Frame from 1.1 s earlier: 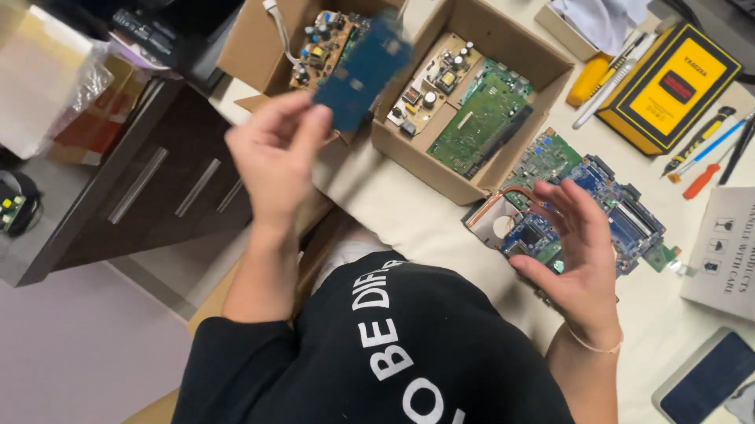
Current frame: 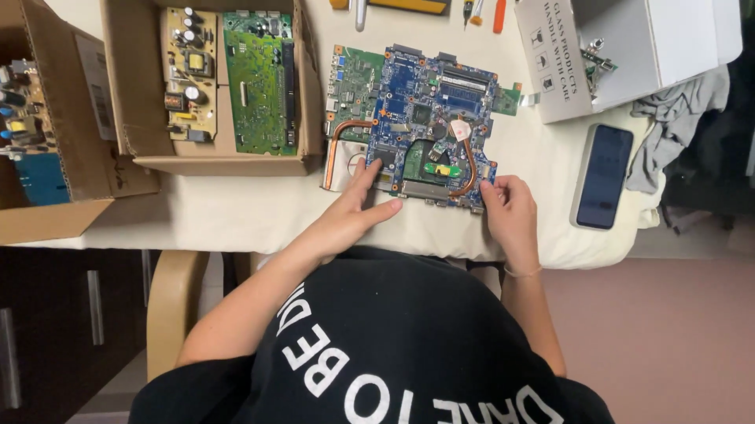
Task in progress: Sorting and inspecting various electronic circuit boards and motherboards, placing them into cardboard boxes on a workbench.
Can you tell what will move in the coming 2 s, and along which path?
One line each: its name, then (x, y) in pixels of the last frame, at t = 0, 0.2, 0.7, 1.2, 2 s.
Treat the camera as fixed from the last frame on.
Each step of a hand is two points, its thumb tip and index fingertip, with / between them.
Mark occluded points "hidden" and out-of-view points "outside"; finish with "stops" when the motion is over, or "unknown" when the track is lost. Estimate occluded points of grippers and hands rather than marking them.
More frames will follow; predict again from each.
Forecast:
blue laptop motherboard with copper heat pipe: (433, 126) (440, 124) (467, 88) outside (134, 34)
left hand: (405, 206)/(379, 162) (383, 180)/(373, 149) (369, 160)/(367, 132) (280, 147)/(282, 104) (173, 101)/(181, 121)
right hand: (487, 183)/(489, 189) (499, 184)/(497, 180) (514, 177)/(522, 168) outside (301, 136)/(322, 101)

